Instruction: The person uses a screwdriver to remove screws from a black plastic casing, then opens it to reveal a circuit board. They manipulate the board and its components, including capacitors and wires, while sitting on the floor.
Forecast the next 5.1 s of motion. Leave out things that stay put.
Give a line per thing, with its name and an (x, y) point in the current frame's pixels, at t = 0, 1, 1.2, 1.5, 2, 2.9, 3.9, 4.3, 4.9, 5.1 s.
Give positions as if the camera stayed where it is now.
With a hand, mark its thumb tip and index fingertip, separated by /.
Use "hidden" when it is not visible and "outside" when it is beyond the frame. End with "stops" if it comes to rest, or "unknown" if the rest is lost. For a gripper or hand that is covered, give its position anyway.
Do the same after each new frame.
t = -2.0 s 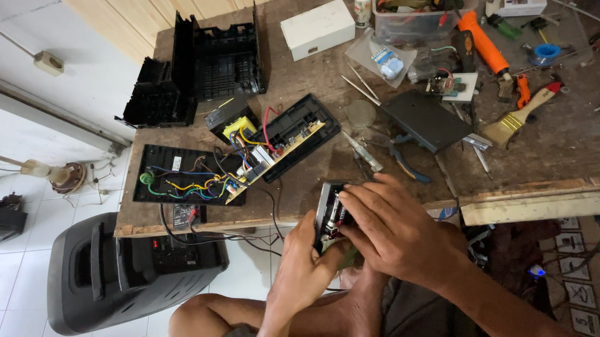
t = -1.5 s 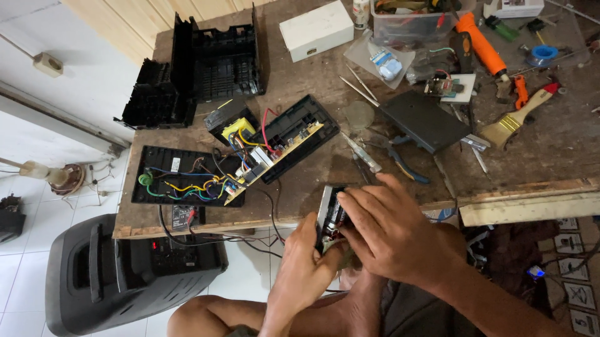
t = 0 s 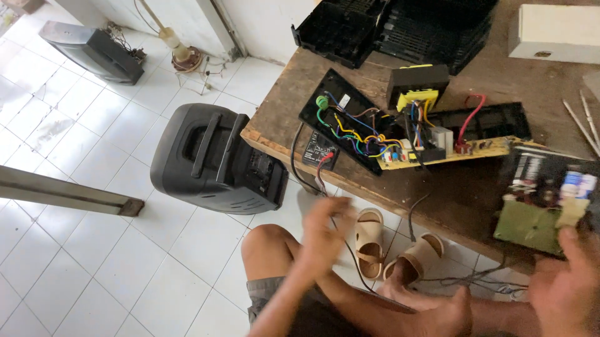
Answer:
black analog multimeter with open back: (547, 201) (557, 208) (556, 208) (553, 208) (554, 209) (552, 206) (548, 210) (473, 239) (425, 253) (428, 258)
left hand: (351, 216)/(351, 204) (264, 206)/(258, 191) (268, 209)/(258, 190) (267, 209)/(257, 190) (268, 211)/(258, 192) (271, 210)/(257, 190) (275, 205)/(267, 191) (366, 272)/(365, 239) (417, 277)/(412, 245) (422, 289)/(417, 251)
right hand: (554, 254)/(562, 227) (585, 235)/(585, 277) (581, 236)/(579, 277) (582, 237)/(564, 228) (583, 237)/(582, 251) (579, 235)/(581, 228) (579, 245)/(569, 244) (515, 276)/(504, 249) (445, 290)/(444, 268) (444, 292)/(444, 267)

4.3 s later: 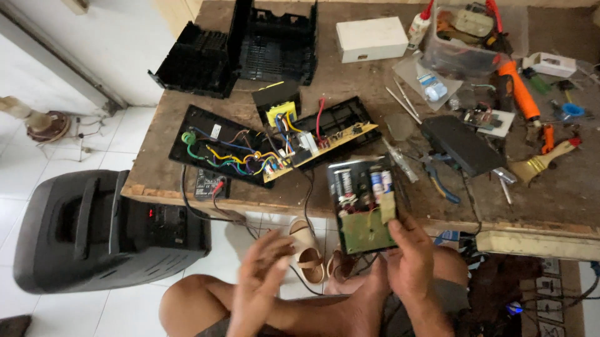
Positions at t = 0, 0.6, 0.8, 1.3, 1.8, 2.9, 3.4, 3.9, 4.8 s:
black analog multimeter with open back: (364, 205) (329, 228) (330, 230) (328, 225) (341, 220) (329, 219) (333, 219) (332, 217) (329, 214)
left hand: (286, 261)/(280, 233) (325, 248)/(317, 225) (328, 255)/(319, 227) (332, 260)/(312, 220) (319, 252)/(322, 229) (324, 250)/(309, 225) (319, 243)/(314, 225) (324, 248)/(311, 226) (325, 250)/(307, 222)
right hand: (396, 223)/(386, 206) (351, 252)/(348, 235) (350, 253)/(347, 234) (353, 249)/(346, 227) (366, 238)/(359, 215) (362, 249)/(347, 222) (362, 255)/(349, 223) (352, 247)/(348, 222) (353, 247)/(346, 240)

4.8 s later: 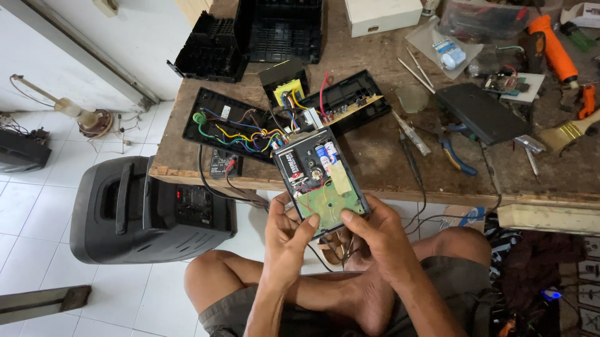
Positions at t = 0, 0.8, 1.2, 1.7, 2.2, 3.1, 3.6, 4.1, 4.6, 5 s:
black analog multimeter with open back: (321, 183) (329, 187) (337, 193) (313, 209) (315, 216) (348, 187) (362, 183) (369, 191) (381, 200) (368, 198)
left hand: (316, 217)/(301, 192) (330, 215)/(312, 197) (332, 218)/(313, 198) (330, 222)/(324, 188) (318, 204)/(324, 181) (338, 218)/(330, 198) (367, 228)/(348, 200) (351, 214)/(349, 196) (347, 221)/(356, 207) (338, 224)/(345, 205)
right hand: (343, 213)/(339, 209) (342, 216)/(339, 198) (345, 219)/(344, 207) (340, 227)/(348, 219) (350, 234)/(345, 218) (357, 214)/(356, 202) (369, 203)/(350, 204) (363, 208)/(351, 181) (359, 222)/(352, 188) (353, 217)/(357, 203)

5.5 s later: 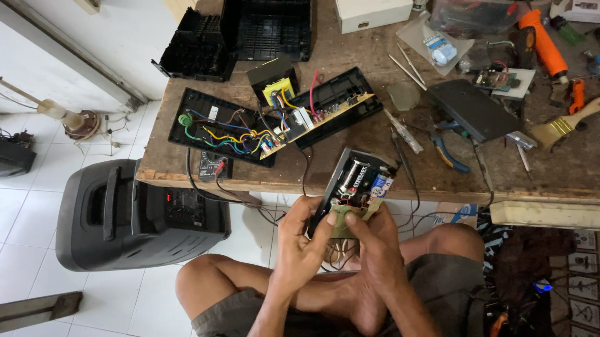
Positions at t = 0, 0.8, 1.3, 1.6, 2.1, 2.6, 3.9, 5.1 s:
black analog multimeter with open back: (355, 194) (352, 194) (357, 193) (361, 187) (362, 189) (356, 181) (352, 185) (351, 175)
left hand: (332, 214)/(332, 209) (336, 211)/(332, 200) (342, 211)/(339, 200) (328, 220)/(336, 198) (324, 225)/(321, 196) (325, 221)/(320, 194) (336, 212)/(334, 209) (322, 196)/(321, 189)
right hand: (348, 215)/(351, 199) (352, 214)/(358, 197) (359, 211)/(361, 196) (363, 206)/(367, 187) (342, 228)/(373, 189) (345, 223)/(384, 173) (355, 223)/(362, 187) (364, 202)/(359, 183)

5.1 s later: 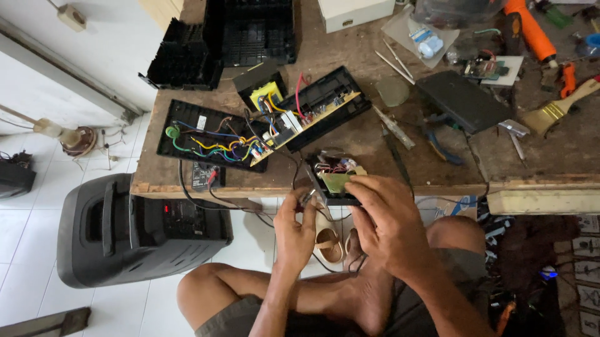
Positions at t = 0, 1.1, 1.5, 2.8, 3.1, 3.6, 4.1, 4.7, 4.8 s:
left hand: (313, 199)/(312, 193) (311, 199)/(313, 186) (305, 198)/(306, 183) (300, 190)/(308, 178) (323, 198)/(320, 177) (325, 199)/(326, 184) (322, 189)/(321, 172) (324, 200)/(327, 185) (318, 205)/(324, 187)
right hand: (352, 204)/(346, 185) (329, 198)/(326, 176) (366, 200)/(365, 161) (364, 191)/(351, 164) (354, 193)/(346, 187) (353, 202)/(348, 188) (354, 202)/(355, 197) (359, 197)/(353, 177) (358, 197)/(348, 184)

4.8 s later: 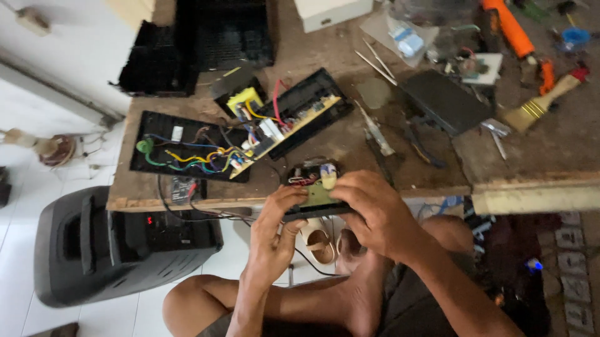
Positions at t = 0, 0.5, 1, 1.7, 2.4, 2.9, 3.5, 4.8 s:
black analog multimeter with open back: (317, 190) (314, 186) (308, 189) (307, 190) (305, 190) (301, 190) (307, 191) (341, 188)
left hand: (300, 221)/(307, 201) (301, 212)/(306, 197) (305, 211)/(302, 193) (307, 215)/(303, 196) (297, 216)/(291, 196) (297, 208)/(294, 193) (291, 221)/(277, 196) (303, 234)/(295, 203)
right hand: (343, 209)/(332, 196) (354, 202)/(332, 192) (314, 206)/(310, 195) (310, 209)/(306, 198) (311, 209)/(302, 197) (299, 209)/(298, 191) (307, 218)/(307, 203) (318, 241)/(351, 190)

